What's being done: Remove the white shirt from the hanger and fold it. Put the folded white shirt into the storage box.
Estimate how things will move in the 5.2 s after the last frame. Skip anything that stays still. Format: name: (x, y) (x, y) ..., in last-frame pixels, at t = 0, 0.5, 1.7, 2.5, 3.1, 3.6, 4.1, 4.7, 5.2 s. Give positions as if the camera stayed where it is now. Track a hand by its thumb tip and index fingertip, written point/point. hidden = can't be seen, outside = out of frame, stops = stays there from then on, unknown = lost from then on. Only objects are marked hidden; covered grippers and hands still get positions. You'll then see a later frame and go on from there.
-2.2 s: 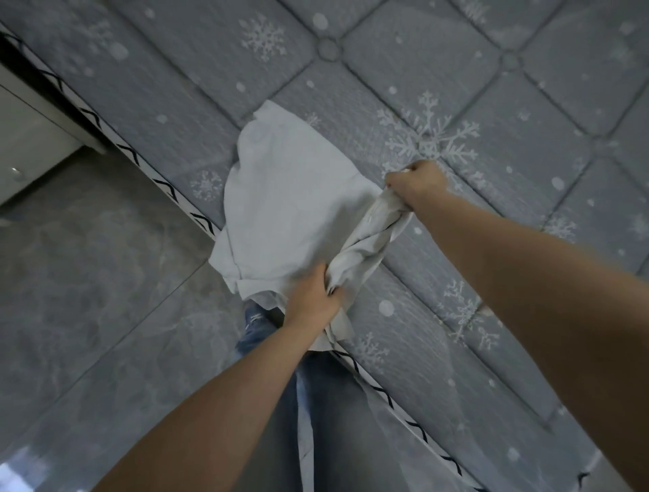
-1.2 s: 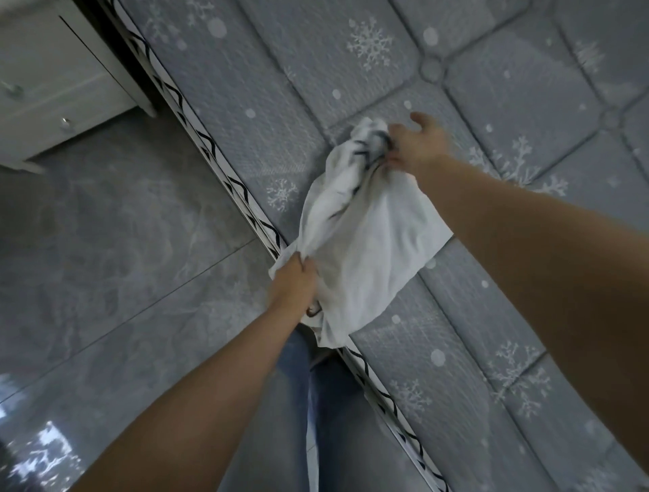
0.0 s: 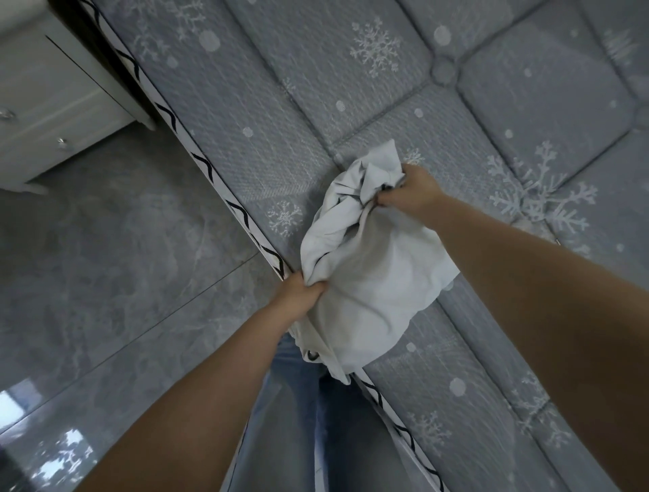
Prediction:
white shirt: (369, 262) (506, 310) hidden hidden hidden hidden hidden hidden hidden
left hand: (325, 280)/(320, 269) (413, 325)/(389, 287) unknown
right hand: (381, 198)/(381, 182) (609, 295)/(634, 248) unknown

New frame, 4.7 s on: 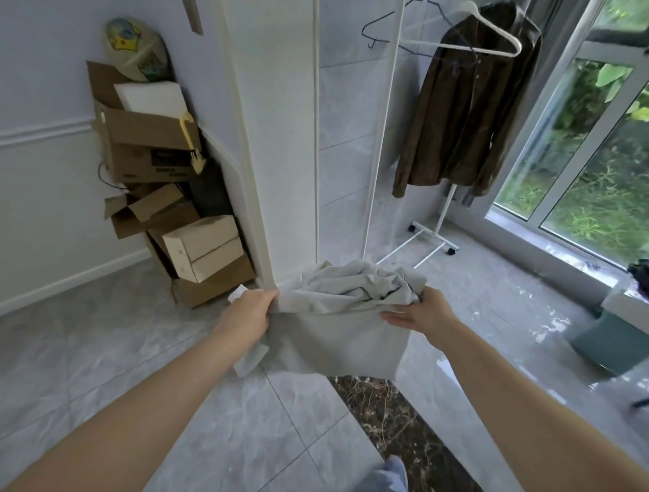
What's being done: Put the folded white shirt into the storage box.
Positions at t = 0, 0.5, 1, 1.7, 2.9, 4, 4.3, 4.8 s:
white shirt: (335, 320) (365, 251) (338, 231) (318, 234) (324, 287) (322, 317) (321, 317) (315, 314)
left hand: (258, 311)/(277, 307) (303, 256)/(314, 253) (288, 244)/(294, 242) (282, 249)/(284, 249) (309, 305)/(310, 304) (304, 320)/(302, 323) (305, 317)/(302, 320) (315, 327)/(309, 319)
right hand: (402, 303)/(395, 293) (401, 238)/(399, 233) (363, 220)/(364, 209) (338, 226)/(339, 222) (346, 274)/(349, 273) (332, 298)/(335, 299) (330, 298)/(334, 297) (329, 321)/(322, 309)

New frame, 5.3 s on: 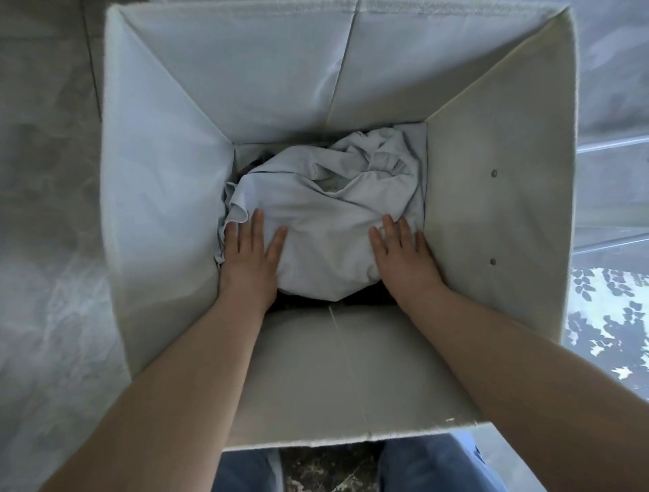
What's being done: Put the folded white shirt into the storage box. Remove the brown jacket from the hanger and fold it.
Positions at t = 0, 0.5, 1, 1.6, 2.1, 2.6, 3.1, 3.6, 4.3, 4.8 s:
white shirt: (327, 218) (335, 235) (319, 233) (322, 235) (323, 238) (322, 229) (326, 242) (319, 233) (319, 235) (323, 227)
left hand: (278, 265)/(283, 219) (310, 249)/(294, 217) (301, 271)/(265, 219) (299, 297)/(279, 232) (278, 279)/(287, 243) (365, 201)/(359, 186) (319, 194)/(320, 200) (334, 240)/(324, 202) (280, 205)/(286, 175) (255, 348)/(253, 355)
right hand: (390, 272)/(381, 232) (381, 218)/(386, 194) (363, 204)/(375, 153) (346, 268)/(368, 221) (392, 228)/(390, 206) (401, 135)/(397, 121) (362, 170)/(348, 164) (338, 214)/(348, 172) (361, 235)/(374, 191) (372, 345)/(359, 316)

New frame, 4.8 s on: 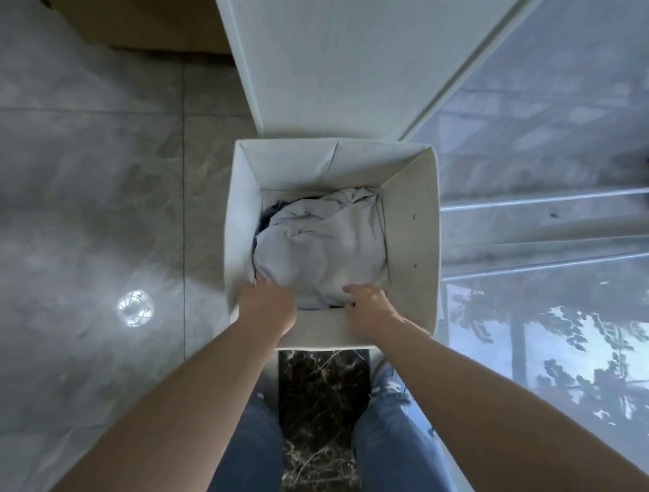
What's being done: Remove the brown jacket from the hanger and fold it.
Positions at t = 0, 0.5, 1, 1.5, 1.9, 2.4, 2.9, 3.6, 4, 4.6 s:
left hand: (285, 298)/(282, 306) (313, 457)/(344, 473) unknown

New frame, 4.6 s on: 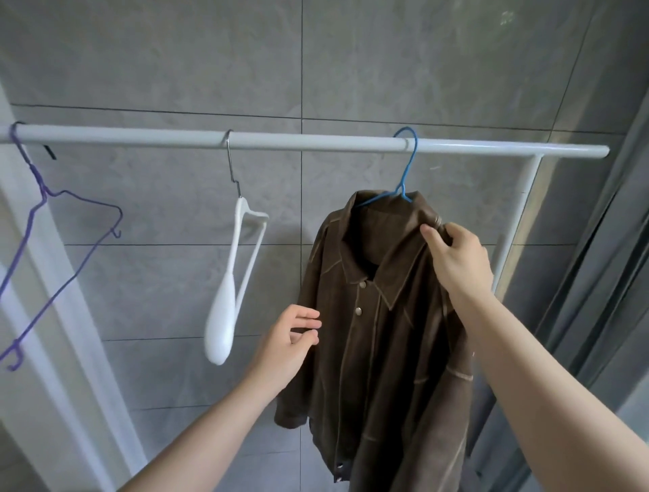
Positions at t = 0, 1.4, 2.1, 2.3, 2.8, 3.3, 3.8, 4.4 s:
brown jacket: (383, 340) (391, 438) (418, 484) outside outside outside outside outside
blue wire hanger: (400, 193) (443, 277) (484, 361) (539, 402) outside (592, 489) (641, 462) outside
left hand: (311, 334)/(320, 317) (369, 412)/(388, 394) outside outside outside outside outside outside
right hand: (430, 224)/(448, 252) (473, 314)/(513, 352) (534, 429)/(556, 456) outside outside outside outside outside

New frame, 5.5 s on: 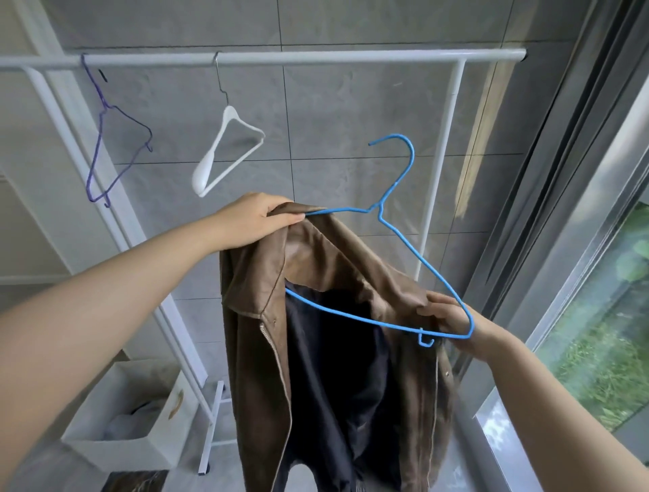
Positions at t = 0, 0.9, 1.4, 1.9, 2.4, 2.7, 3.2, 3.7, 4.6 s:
brown jacket: (330, 350) (251, 355) (252, 326) (249, 310) (254, 312) (247, 330) (166, 434) outside outside
blue wire hanger: (375, 228) (380, 192) (378, 130) (349, 97) (341, 111) (336, 106) (327, 123) hidden hidden
left hand: (303, 215)/(299, 223) (206, 225)/(204, 239) (225, 203)/(230, 225) (237, 212)/(245, 224) (242, 206)/(251, 215) (230, 200)/(240, 201) (108, 250)/(125, 252) outside unknown
right hand: (417, 311)/(405, 304) (457, 249)/(439, 256) (420, 186)/(402, 186) (373, 114)/(371, 122) (366, 122)/(366, 136) (341, 150)/(346, 114) (206, 384)/(201, 355) outside outside

